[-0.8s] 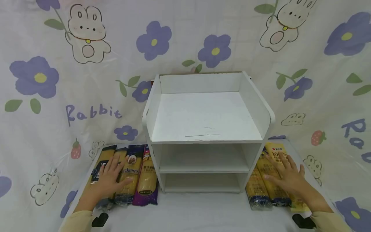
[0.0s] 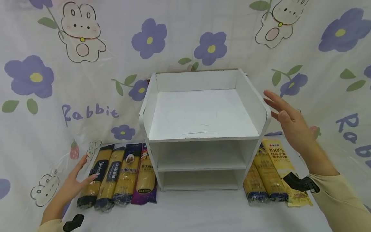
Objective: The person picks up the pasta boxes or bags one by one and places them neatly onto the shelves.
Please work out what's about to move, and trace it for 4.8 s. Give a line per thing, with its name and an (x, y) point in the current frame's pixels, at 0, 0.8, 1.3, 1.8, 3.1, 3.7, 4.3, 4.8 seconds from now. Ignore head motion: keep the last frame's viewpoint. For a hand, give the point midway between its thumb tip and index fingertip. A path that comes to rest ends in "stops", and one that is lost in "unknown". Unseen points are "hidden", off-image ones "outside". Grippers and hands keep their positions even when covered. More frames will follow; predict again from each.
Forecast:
dark navy La Sicilia spaghetti bag: (97, 174) (97, 174) (97, 173) (97, 174) (103, 144) (125, 133) (155, 141) (160, 145)
left hand: (103, 160) (104, 174) (106, 172) (105, 171) (111, 155) (131, 152) (159, 159) (164, 161)
right hand: (266, 104) (257, 106) stops

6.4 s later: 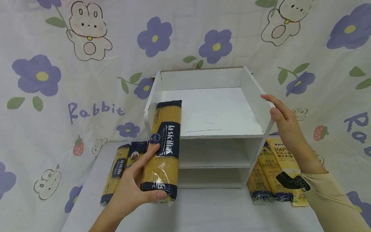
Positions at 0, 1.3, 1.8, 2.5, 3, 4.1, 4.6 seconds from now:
dark navy La Sicilia spaghetti bag: (165, 145) (168, 124) (168, 124) (169, 117) (169, 112) stops
left hand: (168, 161) (168, 138) (168, 164) (179, 153) (178, 149) (118, 171) (122, 175)

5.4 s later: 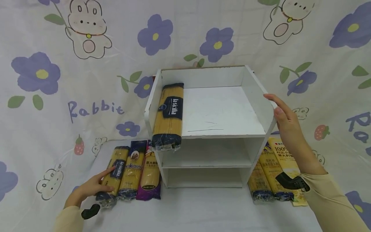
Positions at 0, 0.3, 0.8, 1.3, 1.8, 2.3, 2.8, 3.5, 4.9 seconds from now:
blue La Sicilia spaghetti bag: (115, 175) (114, 176) (113, 176) (111, 170) (112, 161) (114, 153) (115, 144) (119, 131) (188, 119)
left hand: (124, 172) (124, 173) (123, 173) (121, 169) (123, 163) (125, 157) (126, 153) (130, 146) (195, 139)

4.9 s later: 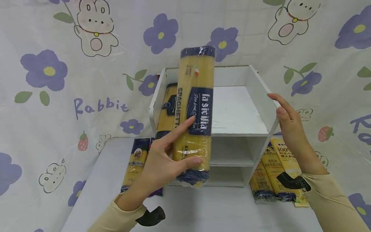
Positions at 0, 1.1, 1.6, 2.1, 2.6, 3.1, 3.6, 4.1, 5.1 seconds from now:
blue La Sicilia spaghetti bag: (194, 115) (212, 134) (212, 135) (213, 135) (212, 127) (212, 124) (212, 124) (212, 123) (209, 110)
left hand: (199, 137) (216, 147) (214, 139) (217, 148) (219, 143) (216, 144) (224, 169) (223, 163) (219, 144)

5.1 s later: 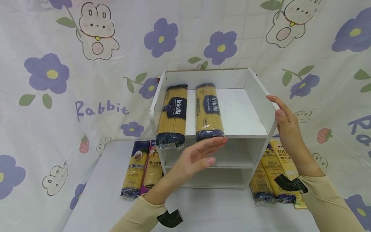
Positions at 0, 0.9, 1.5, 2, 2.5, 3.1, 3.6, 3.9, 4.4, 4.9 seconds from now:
Ankara spaghetti bag: (136, 169) (136, 169) (136, 168) (136, 168) (136, 168) (132, 165) (125, 146) (124, 136) (119, 122) (129, 114)
left hand: (218, 146) (134, 147) (140, 167) (142, 172) (143, 169) (140, 168) (134, 154) (133, 149) (132, 145) (142, 144)

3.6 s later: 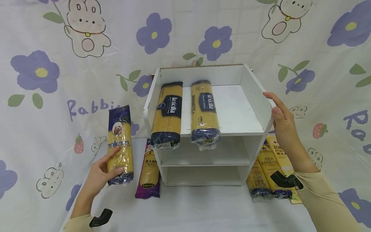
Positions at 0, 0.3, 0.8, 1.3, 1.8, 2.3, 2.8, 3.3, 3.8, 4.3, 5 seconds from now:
Ankara spaghetti bag: (120, 146) (118, 136) (112, 122) (122, 114) (148, 112) (184, 113) (220, 118) (236, 122) (244, 126) (252, 130) (252, 132)
left hand: (130, 154) (128, 149) (127, 145) (137, 144) (160, 145) (190, 146) (218, 149) (238, 149) (248, 148) (256, 149) (255, 146)

